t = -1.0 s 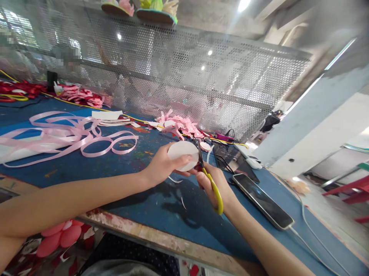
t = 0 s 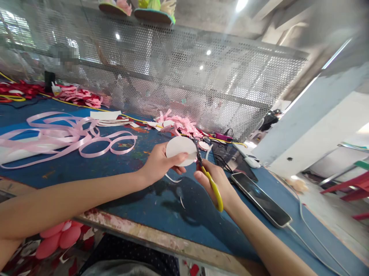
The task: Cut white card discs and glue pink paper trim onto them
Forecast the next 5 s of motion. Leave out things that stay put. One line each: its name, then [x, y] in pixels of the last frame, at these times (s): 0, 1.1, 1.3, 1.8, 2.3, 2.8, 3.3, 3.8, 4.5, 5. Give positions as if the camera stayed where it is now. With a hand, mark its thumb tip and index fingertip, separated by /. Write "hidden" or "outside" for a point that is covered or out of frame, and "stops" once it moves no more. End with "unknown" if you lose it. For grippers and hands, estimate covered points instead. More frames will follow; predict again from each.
white card disc: [181, 151] [179, 153] [182, 157] [182, 156] [183, 160] [181, 159] [177, 163] [179, 157] stops
left hand: [190, 154]/[187, 153] [191, 156]/[187, 159] [192, 161]/[187, 164] [190, 160]/[187, 162] [189, 166]/[183, 168] [187, 164]/[183, 166] [181, 170]/[178, 170] [187, 150]/[186, 150] [189, 157]/[183, 155] [189, 156]/[184, 153]
right hand: [192, 170]/[201, 176] [191, 170]/[205, 182] [192, 172]/[201, 181] [193, 172]/[205, 183] [189, 176]/[200, 182] [190, 175]/[205, 183] [184, 177]/[200, 183] [187, 168]/[197, 182] [189, 170]/[194, 186] [188, 171]/[199, 185]

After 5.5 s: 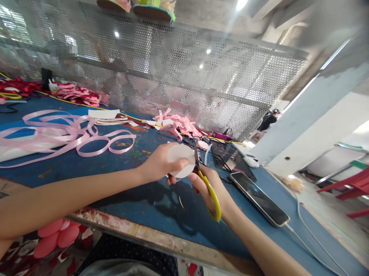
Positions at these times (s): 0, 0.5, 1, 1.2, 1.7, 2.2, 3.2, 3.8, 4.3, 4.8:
white card disc: [181, 160] [180, 158] [177, 153] [177, 157] [178, 157] [180, 159] [182, 161] [182, 160] [182, 161] [179, 160]
left hand: [190, 160]/[187, 157] [191, 160]/[187, 159] [185, 150]/[187, 155] [190, 158]/[186, 165] [192, 160]/[186, 167] [194, 165]/[187, 171] [192, 170]/[184, 175] [191, 170]/[182, 174] [192, 168]/[183, 174] [187, 169]/[178, 168]
right hand: [187, 172]/[195, 182] [188, 173]/[202, 182] [185, 166]/[199, 179] [181, 171]/[195, 181] [187, 173]/[195, 182] [186, 172]/[194, 182] [187, 176]/[197, 181] [189, 174]/[202, 180] [191, 177]/[200, 179] [187, 178]/[207, 180]

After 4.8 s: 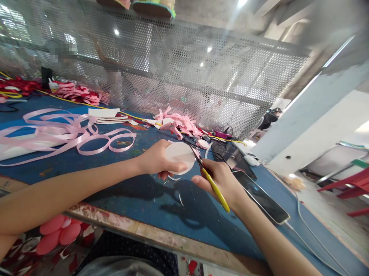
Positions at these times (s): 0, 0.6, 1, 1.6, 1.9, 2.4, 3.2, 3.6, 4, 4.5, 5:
left hand: [187, 167]/[179, 166] [187, 150]/[188, 150] [192, 157]/[188, 159] [194, 160]/[190, 162] [191, 157]/[189, 160] [191, 157]/[188, 157] [194, 156]/[188, 158] [193, 163]/[191, 166] [193, 162]/[191, 164] [192, 169]/[191, 170] [189, 169]/[186, 168]
right hand: [187, 176]/[207, 179] [186, 166]/[204, 177] [189, 173]/[200, 181] [190, 173]/[197, 180] [194, 177]/[188, 181] [191, 180]/[198, 178] [189, 174]/[207, 182] [193, 175]/[198, 182] [194, 176]/[206, 182] [191, 180]/[198, 181] [189, 178]/[206, 183]

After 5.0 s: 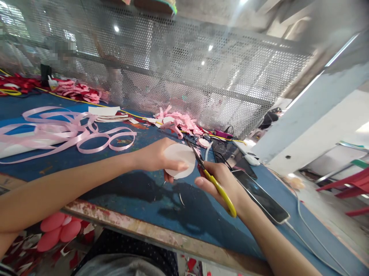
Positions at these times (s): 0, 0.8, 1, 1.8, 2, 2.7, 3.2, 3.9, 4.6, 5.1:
white card disc: [179, 160] [185, 183] [176, 158] [175, 156] [175, 155] [178, 159] [176, 154] [177, 156] stops
scissors with yellow and red handles: [207, 174] [199, 173] [204, 170] [199, 174] [201, 173] [203, 175] [203, 173] [199, 174] [204, 173] [204, 172]
left hand: [190, 168]/[187, 167] [198, 180]/[191, 177] [191, 159]/[186, 158] [190, 154]/[185, 154] [189, 153]/[184, 154] [192, 161]/[188, 163] [188, 155]/[185, 156] [189, 153]/[187, 157] [195, 157]/[189, 161] [195, 157]/[188, 161]
right hand: [191, 177]/[207, 182] [186, 173]/[192, 182] [196, 169]/[196, 179] [191, 171]/[194, 187] [190, 171]/[200, 185] [190, 176]/[200, 183] [187, 170]/[205, 182] [187, 172]/[187, 182] [188, 174]/[196, 178] [191, 171]/[202, 183]

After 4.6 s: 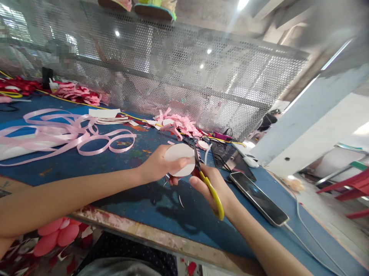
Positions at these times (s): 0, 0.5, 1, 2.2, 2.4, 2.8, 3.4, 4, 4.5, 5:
white card disc: [180, 159] [179, 158] [180, 161] [179, 157] [176, 157] [176, 159] [176, 157] [182, 194] [178, 159] [178, 160]
scissors with yellow and red handles: [202, 176] [203, 174] [204, 176] [202, 171] [197, 172] [199, 175] [202, 176] [195, 183] [200, 173] [201, 174]
left hand: [194, 160]/[188, 163] [194, 159]/[187, 164] [194, 165]/[186, 169] [187, 148]/[188, 155] [184, 148]/[186, 153] [190, 157]/[188, 160] [191, 159]/[187, 159] [195, 193]/[191, 194] [190, 154]/[185, 156] [190, 156]/[183, 159]
right hand: [187, 176]/[195, 180] [190, 173]/[201, 185] [187, 179]/[202, 182] [186, 167]/[203, 181] [183, 167]/[196, 180] [184, 173]/[192, 183] [186, 173]/[203, 184] [179, 185]/[197, 185] [191, 174]/[196, 180] [188, 178]/[199, 182]

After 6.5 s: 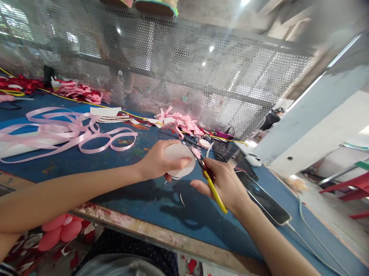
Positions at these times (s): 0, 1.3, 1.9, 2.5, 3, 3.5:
white card disc: [179, 160] [185, 166] [206, 148] [204, 150] [203, 153] [199, 152]
scissors with yellow and red handles: [206, 175] [207, 165] [218, 157] [216, 158] [216, 159] [211, 158]
thin white card trimmings: [170, 177] [170, 177] [180, 184] hidden hidden hidden
left hand: [193, 160]/[184, 160] [192, 163]/[187, 161] [187, 195]/[185, 167] outside/[245, 236] outside/[263, 257] [225, 266]/[217, 208]
right hand: [187, 179]/[210, 178] [196, 163]/[195, 176] [209, 150]/[210, 156] [207, 151]/[207, 156] [206, 154]/[208, 160] [202, 152]/[203, 158]

